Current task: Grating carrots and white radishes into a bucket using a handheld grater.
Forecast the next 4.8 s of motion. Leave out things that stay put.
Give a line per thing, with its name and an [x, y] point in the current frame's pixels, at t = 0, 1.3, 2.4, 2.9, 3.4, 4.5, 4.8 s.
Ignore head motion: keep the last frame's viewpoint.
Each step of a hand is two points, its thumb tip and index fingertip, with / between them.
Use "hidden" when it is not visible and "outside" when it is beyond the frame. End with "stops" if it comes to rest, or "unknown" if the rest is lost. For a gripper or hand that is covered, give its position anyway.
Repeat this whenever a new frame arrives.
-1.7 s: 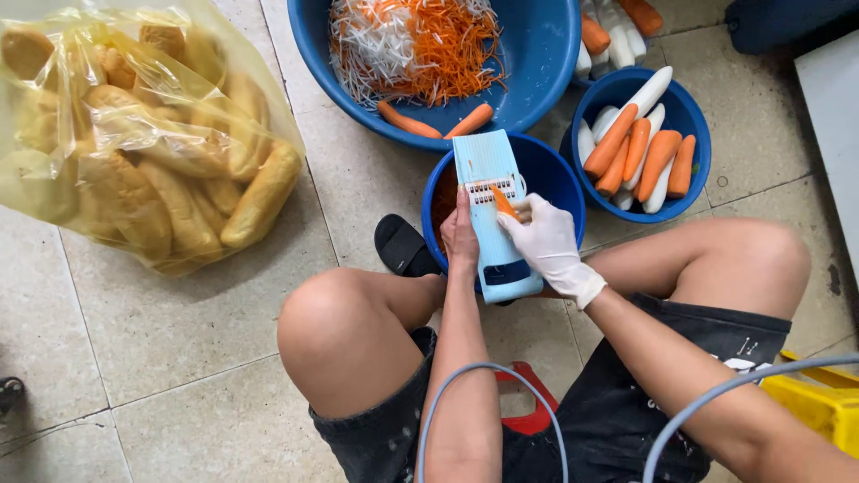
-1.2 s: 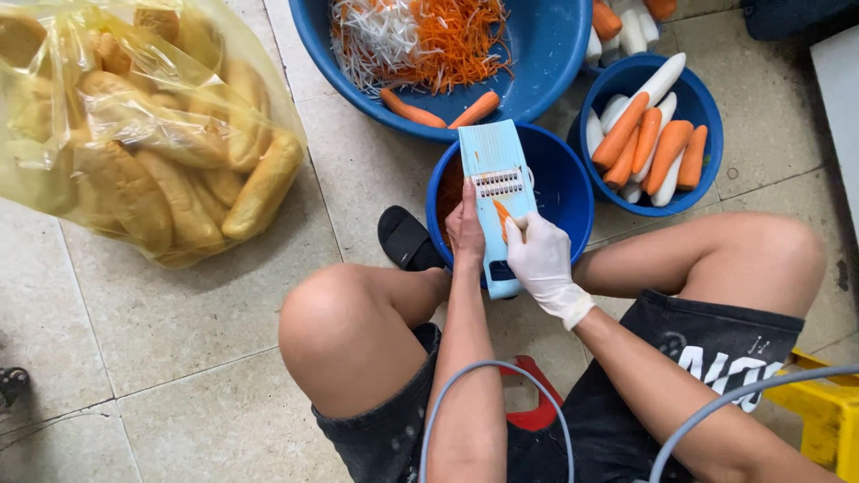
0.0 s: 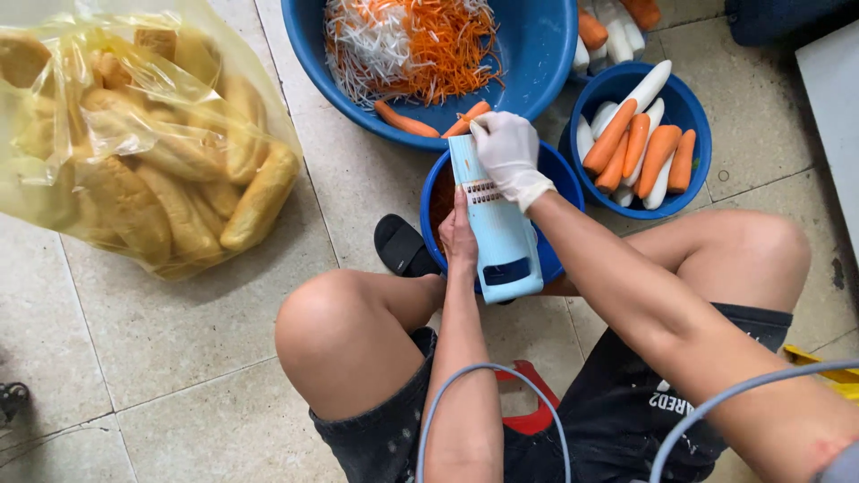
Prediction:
small carrot sliver: [466, 119] [475, 121] [496, 197] [524, 123] hidden hidden hidden
peeled carrot: [405, 122] [405, 122] [405, 122] [405, 122] [405, 122] [546, 37] [522, 171]
right hand: [471, 122]/[475, 127] [479, 123]/[481, 124] [501, 211]/[502, 206] [532, 136]/[533, 130] [426, 89]/[424, 84] [530, 61]/[526, 14] [531, 204]/[513, 147]

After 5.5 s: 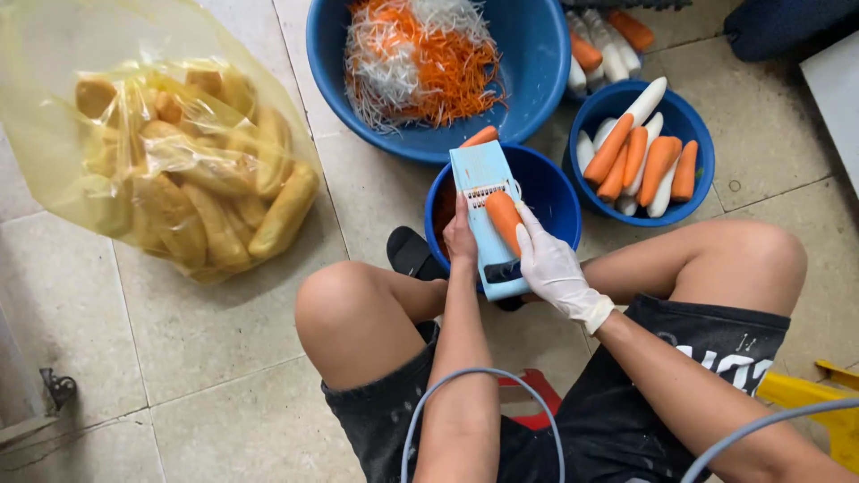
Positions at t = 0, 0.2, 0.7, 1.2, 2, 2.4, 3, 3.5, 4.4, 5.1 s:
peeled carrot: [506, 221] [502, 228] [488, 236] [489, 231] [488, 234] [480, 202] [480, 214] [469, 190] [478, 216] [462, 141]
right hand: [517, 232]/[526, 201] [502, 251]/[515, 207] [491, 243]/[495, 201] [489, 231]/[495, 191] [495, 235]/[497, 201] [484, 210]/[484, 180] [485, 224]/[487, 187] [478, 211]/[482, 179] [483, 229]/[487, 194] [473, 166]/[475, 138]

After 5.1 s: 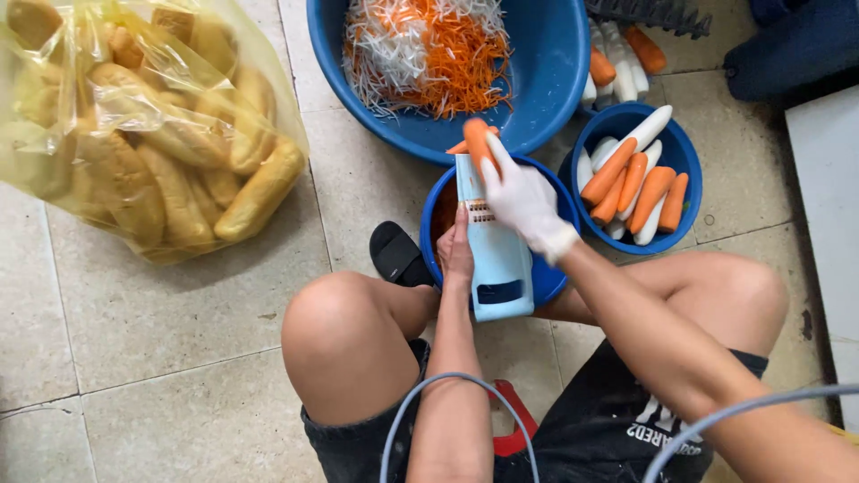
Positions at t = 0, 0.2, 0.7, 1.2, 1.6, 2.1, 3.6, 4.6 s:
peeled carrot: [479, 145] [497, 263] [492, 243] [491, 225] [502, 262] [504, 257] [507, 226] [486, 134]
right hand: [489, 175]/[493, 144] [502, 267]/[504, 234] [499, 249]/[502, 215] [498, 244]/[502, 211] [505, 262]/[507, 229] [509, 267]/[510, 233] [504, 247]/[510, 213] [494, 137]/[491, 136]

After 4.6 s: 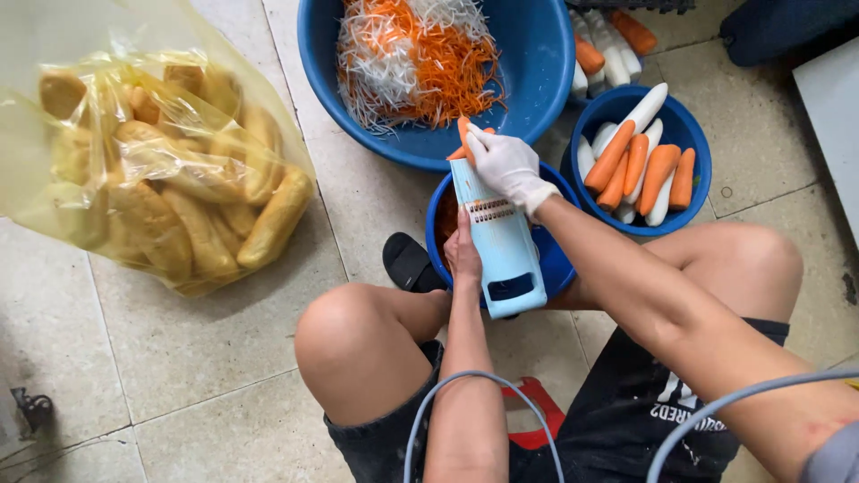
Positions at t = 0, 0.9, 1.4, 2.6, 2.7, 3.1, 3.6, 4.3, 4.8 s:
peeled carrot: [467, 138] [518, 198] [509, 224] [477, 154] [477, 167] [474, 149] [480, 165] [493, 216] [478, 164]
right hand: [473, 141]/[473, 139] [496, 212]/[512, 201] [513, 252]/[515, 211] [487, 186]/[482, 163] [492, 194]/[485, 169] [487, 177]/[484, 156] [489, 190]/[484, 164] [502, 238]/[497, 211] [487, 193]/[483, 174]

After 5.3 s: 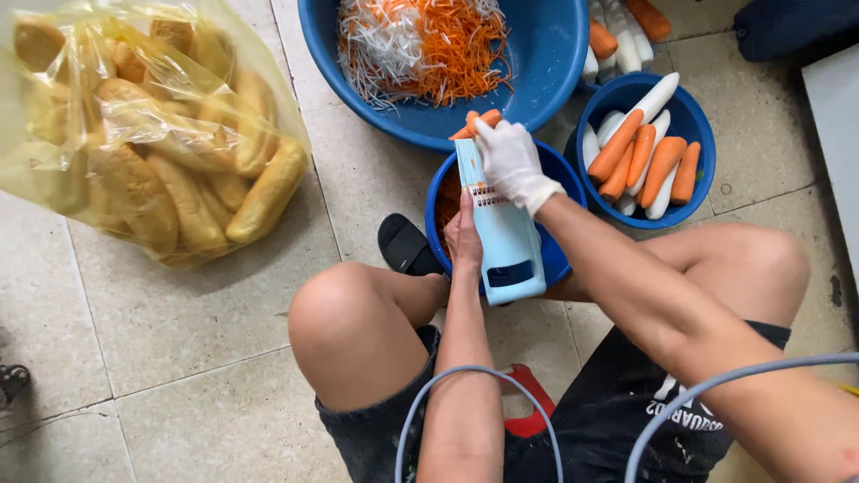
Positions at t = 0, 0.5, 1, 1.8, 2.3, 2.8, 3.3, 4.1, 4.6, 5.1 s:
peeled carrot: [474, 125] [497, 229] [500, 230] [483, 161] [483, 160] [498, 225] [496, 229] [483, 127] [502, 221] [497, 218]
right hand: [480, 154]/[476, 136] [503, 250]/[499, 224] [508, 241]/[501, 222] [486, 172]/[482, 163] [491, 171]/[486, 152] [503, 235]/[504, 227] [502, 227]/[509, 229] [486, 145]/[495, 149] [499, 216]/[506, 218] [502, 214]/[505, 213]

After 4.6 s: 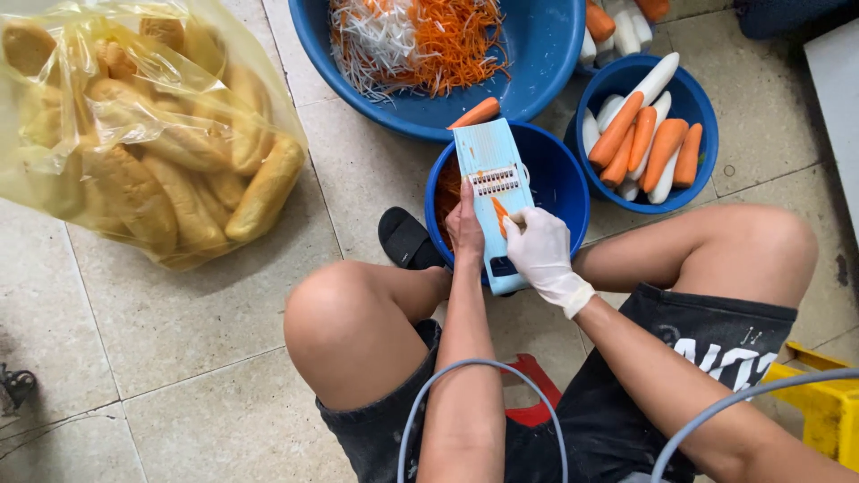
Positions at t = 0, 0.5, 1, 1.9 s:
peeled carrot: [502, 213] [497, 210] [489, 185] [499, 157]
right hand: [500, 208]/[506, 210] [502, 205]/[505, 205] [494, 191]/[498, 192] [499, 156]/[501, 151]

